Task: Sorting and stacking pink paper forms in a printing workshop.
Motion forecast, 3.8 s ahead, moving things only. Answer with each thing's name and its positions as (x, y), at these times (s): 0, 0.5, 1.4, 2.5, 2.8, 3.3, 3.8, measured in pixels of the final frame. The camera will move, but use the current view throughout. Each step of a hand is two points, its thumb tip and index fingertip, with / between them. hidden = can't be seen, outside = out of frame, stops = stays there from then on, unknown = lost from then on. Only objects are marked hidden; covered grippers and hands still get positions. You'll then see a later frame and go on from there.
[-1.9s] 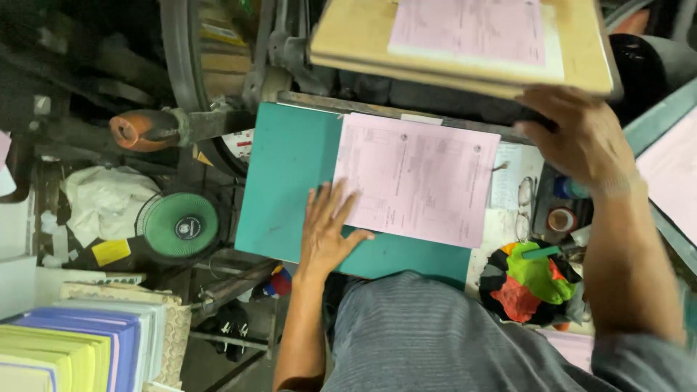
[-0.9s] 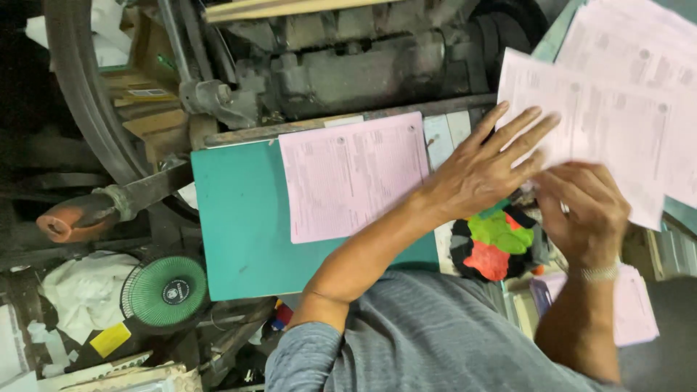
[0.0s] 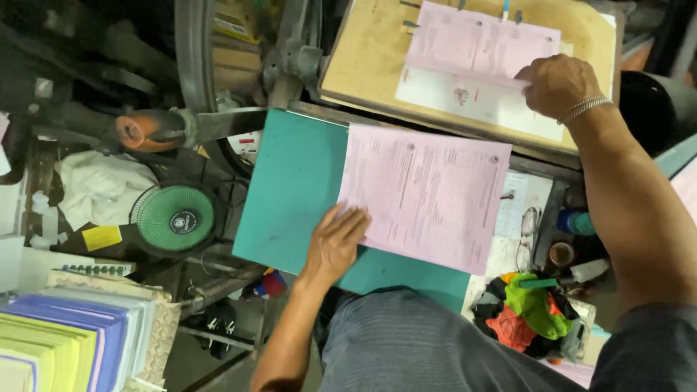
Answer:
pink paper form: (425, 196) (454, 207) (454, 207) hidden hidden hidden hidden
pink paper form: (482, 49) (467, 98) (433, 202) stops
pink paper form: hidden outside (620, 199) hidden hidden hidden (469, 127)
pink paper form: hidden hidden hidden (682, 197) outside (640, 198) (508, 86)
left hand: (356, 230)/(366, 217) (383, 249)/(374, 207) (476, 158)/(487, 113) (378, 254)/(359, 201) (382, 246)/(365, 196) (528, 210)/(537, 204) (408, 138)/(413, 126)
right hand: (530, 88)/(522, 79) (613, 238)/(671, 212) (672, 280)/(656, 272) (570, 206)/(592, 177) (682, 272)/outside (638, 274)/(624, 261) (585, 139)/(583, 142)

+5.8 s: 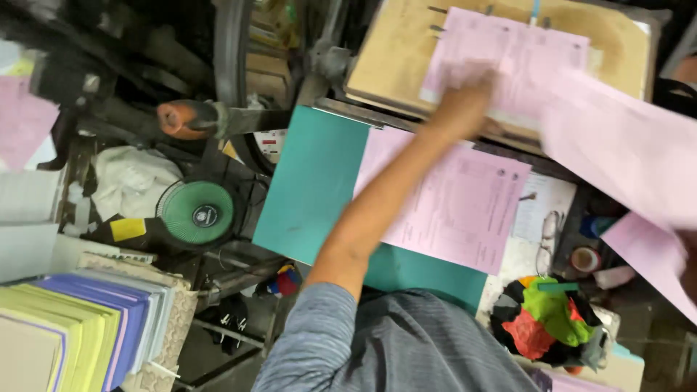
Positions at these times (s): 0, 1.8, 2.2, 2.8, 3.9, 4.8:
pink paper form: (510, 65) (466, 191) (466, 191) hidden hidden hidden
pink paper form: (626, 147) hidden (526, 84) (478, 168) (469, 164) hidden
pink paper form: hidden hidden (615, 99) (547, 32) hidden (470, 154)
pink paper form: hidden hidden hidden hidden (671, 183) (526, 41)
left hand: (493, 130)/(495, 77) (528, 150)/(522, 108) (485, 114)/(488, 100) (432, 220)/(426, 178) (610, 195)/(620, 188) (405, 211)/(405, 190)

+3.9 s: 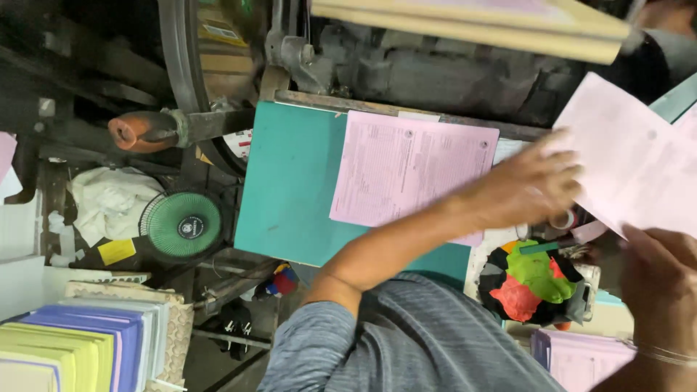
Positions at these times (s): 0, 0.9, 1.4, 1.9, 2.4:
pink paper form: hidden (404, 169) (432, 172) stops
pink paper form: (632, 163) (460, 25) stops
pink paper form: hidden hidden outside (674, 191) (552, 89)
left hand: (556, 194)/(565, 186) (354, 230)/(351, 209) (377, 227)/(357, 184) (565, 212)/(595, 193) (418, 101)/(421, 64)
right hand: (634, 247)/(634, 239) (509, 74)/(502, 56) (661, 231)/(694, 213) (615, 227)/(607, 208) (616, 150)/(606, 151)

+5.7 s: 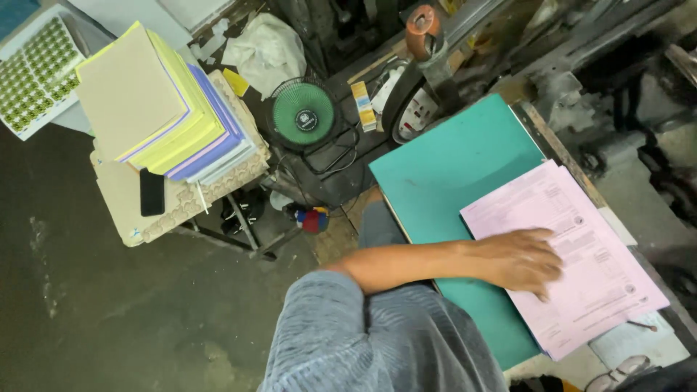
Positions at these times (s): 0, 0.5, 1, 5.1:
pink paper form: (566, 256) (577, 268) (577, 268) hidden
pink paper form: hidden hidden outside (633, 327)
left hand: (541, 303)/(548, 286) outside (634, 211)/(633, 212) outside

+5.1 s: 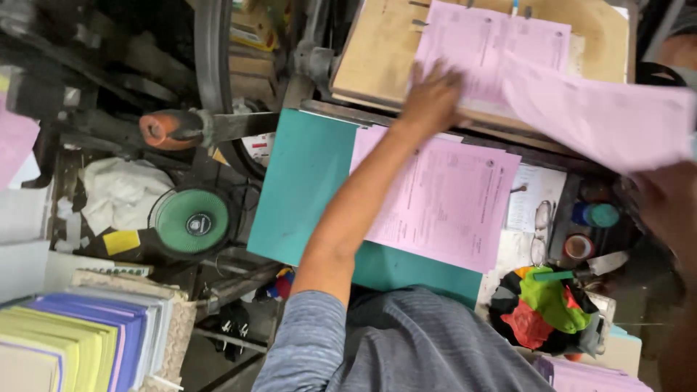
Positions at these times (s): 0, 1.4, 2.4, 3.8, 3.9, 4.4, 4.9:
pink paper form: (488, 52) (467, 179) (467, 179) hidden hidden hidden hidden
pink paper form: (599, 118) hidden (434, 154) (429, 177) (429, 177) (429, 177) hidden
pink paper form: hidden outside (483, 45) (505, 23) (507, 20) (453, 106) (415, 172)
pink paper form: hidden outside hidden (696, 200) (663, 205) (498, 59) (476, 21)
left hand: (461, 126)/(462, 83) (457, 176)/(453, 132) (372, 193)/(373, 175) (587, 225)/(620, 205) (557, 205)/(568, 201) (388, 125)/(394, 111) (370, 226)/(355, 191)
right hand: (630, 178)/(625, 166) (676, 241)/(676, 221) (543, 84)/(532, 84) (617, 240)/(609, 232) (632, 259)/(621, 251) (563, 103)/(555, 107) (518, 110)/(517, 80)

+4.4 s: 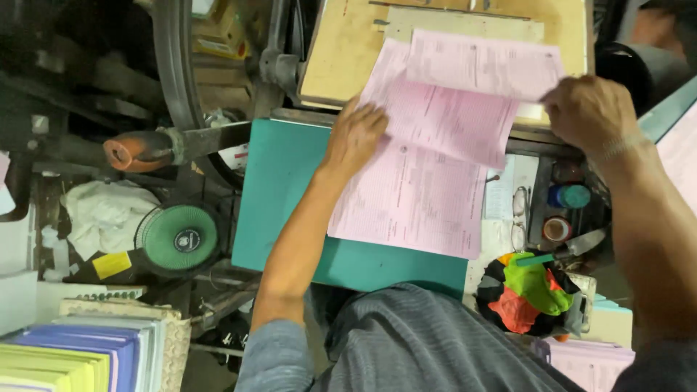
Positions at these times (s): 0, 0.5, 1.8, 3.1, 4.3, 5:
pink paper form: (441, 118) (407, 187) (422, 193) hidden hidden hidden
pink paper form: (485, 65) (458, 31) (458, 53) (442, 186) (442, 186) hidden
pink paper form: hidden hidden (562, 123) hidden (400, 166) (414, 181)
pink paper form: hidden hidden hidden (681, 190) (451, 49) hidden
left hand: (378, 139)/(383, 124) (366, 243)/(349, 209) (439, 122)/(436, 65) (390, 235)/(372, 179) (341, 206)/(343, 187) (370, 242)/(354, 189)
right hand: (555, 105)/(548, 109) (507, 118)/(504, 88) (621, 202)/(611, 200) (674, 269)/(676, 259) (510, 82)/(504, 79) (631, 227)/(683, 204)

